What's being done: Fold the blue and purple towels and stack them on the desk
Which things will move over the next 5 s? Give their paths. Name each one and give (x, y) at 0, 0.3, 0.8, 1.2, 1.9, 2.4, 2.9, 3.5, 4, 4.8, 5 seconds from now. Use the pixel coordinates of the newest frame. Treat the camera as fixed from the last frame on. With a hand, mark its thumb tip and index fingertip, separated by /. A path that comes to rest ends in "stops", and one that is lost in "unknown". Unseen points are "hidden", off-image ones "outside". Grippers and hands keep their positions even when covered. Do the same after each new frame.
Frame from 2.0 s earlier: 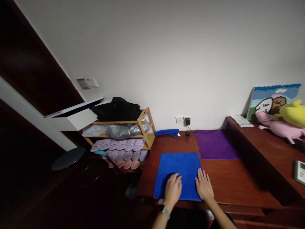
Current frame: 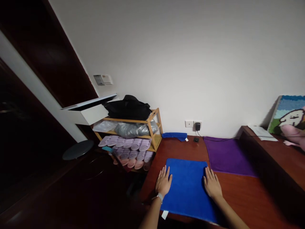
right hand: (204, 176)/(206, 168) (201, 169)/(203, 162) (202, 171)/(204, 163) (202, 170)/(205, 163) (202, 169)/(205, 163) (202, 169)/(205, 162) (202, 169)/(205, 163) (203, 169)/(205, 162) (202, 169)/(205, 162) (201, 172)/(202, 164) (201, 171)/(202, 164)

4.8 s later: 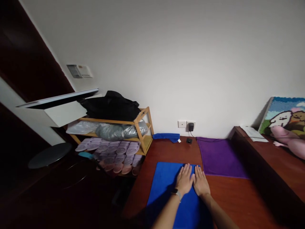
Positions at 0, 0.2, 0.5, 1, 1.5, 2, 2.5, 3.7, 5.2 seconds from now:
left hand: (191, 174)/(190, 165) (191, 178)/(190, 168) (164, 174)/(160, 166) (187, 186)/(186, 173) (160, 191)/(157, 180) (180, 197)/(178, 183) (162, 197)/(158, 184) (174, 188)/(171, 177) unknown
right hand: (194, 177)/(195, 168) (194, 177)/(195, 168) (193, 175)/(196, 168) (194, 188)/(196, 178) (195, 187)/(197, 177) (195, 207)/(198, 194) (195, 207)/(198, 193) (195, 192)/(197, 181) (193, 178)/(196, 170)

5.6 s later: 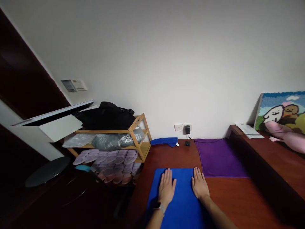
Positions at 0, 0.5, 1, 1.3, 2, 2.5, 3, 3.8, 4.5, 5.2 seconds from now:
left hand: (176, 180)/(173, 170) (171, 176)/(168, 167) (189, 177)/(187, 167) (188, 180)/(186, 169) (164, 177)/(161, 169) (192, 184)/(190, 173) (164, 190)/(161, 179) (184, 205)/(182, 190) (174, 203)/(171, 189) (159, 208)/(155, 194)
right hand: (192, 177)/(194, 169) (192, 177)/(194, 169) (192, 179)/(193, 170) (192, 179)/(193, 170) (191, 181)/(194, 172) (192, 184)/(193, 174) (192, 184)/(195, 175) (193, 199)/(195, 186) (195, 207)/(196, 193) (196, 208)/(198, 194)

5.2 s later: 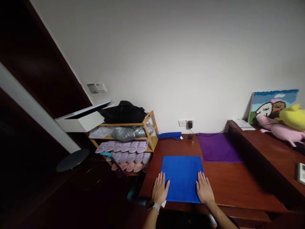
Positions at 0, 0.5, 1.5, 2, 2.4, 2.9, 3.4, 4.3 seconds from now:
left hand: (168, 181)/(164, 173) (168, 181)/(163, 173) (166, 183)/(164, 174) (187, 180)/(185, 172) (168, 180)/(168, 172) (167, 181)/(164, 172) (187, 184)/(185, 174) (187, 172)/(185, 164)
right hand: (197, 182)/(198, 173) (193, 182)/(195, 173) (193, 182)/(196, 173) (192, 181)/(193, 173) (191, 179)/(193, 171) (193, 184)/(196, 175) (193, 185)/(195, 176) (192, 172)/(195, 165)

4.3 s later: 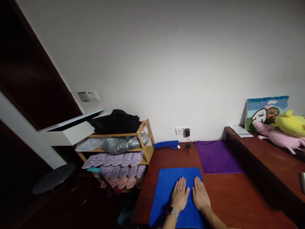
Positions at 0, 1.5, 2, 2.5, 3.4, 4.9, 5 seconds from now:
purple towel: (217, 156) (217, 156) (217, 156) (217, 156) (218, 158) (246, 198) (246, 198)
left hand: (187, 189)/(185, 179) (174, 179)/(171, 171) (168, 177)/(163, 170) (174, 173)/(171, 167) (163, 192)/(162, 183) (146, 228)/(152, 222) (144, 228)/(150, 221)
right hand: (193, 188)/(195, 179) (190, 179)/(193, 171) (190, 175)/(193, 168) (190, 175)/(193, 168) (214, 173)/(214, 166) outside/(197, 227) outside/(197, 227)

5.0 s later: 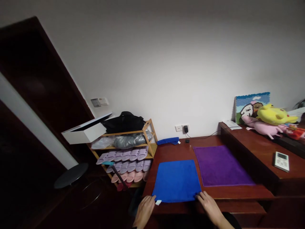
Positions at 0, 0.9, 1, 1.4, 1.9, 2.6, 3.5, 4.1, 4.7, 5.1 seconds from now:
blue square towel: (177, 181) (207, 211) (212, 205) (215, 144) (219, 156) (218, 159) (217, 154) (214, 148) stops
narrow folded blue towel: (168, 141) (168, 141) (168, 141) (168, 141) (168, 141) (168, 141) (168, 141) (168, 141) (169, 147) (173, 169)
left hand: (152, 200)/(157, 197) (167, 191)/(169, 190) (174, 184)/(175, 183) (190, 132)/(189, 132) (204, 170)/(206, 172) (203, 177)/(206, 177) (159, 172)/(159, 167) (159, 174)/(159, 168) (159, 174)/(159, 168) (170, 177)/(174, 177)
right hand: (203, 202)/(194, 197) (240, 186)/(235, 182) (240, 178)/(236, 175) (234, 125)/(230, 125) (244, 167)/(241, 166) (245, 175)/(242, 173) (206, 155)/(206, 150) (185, 146)/(184, 144) (172, 160)/(172, 156) (190, 185)/(187, 186)

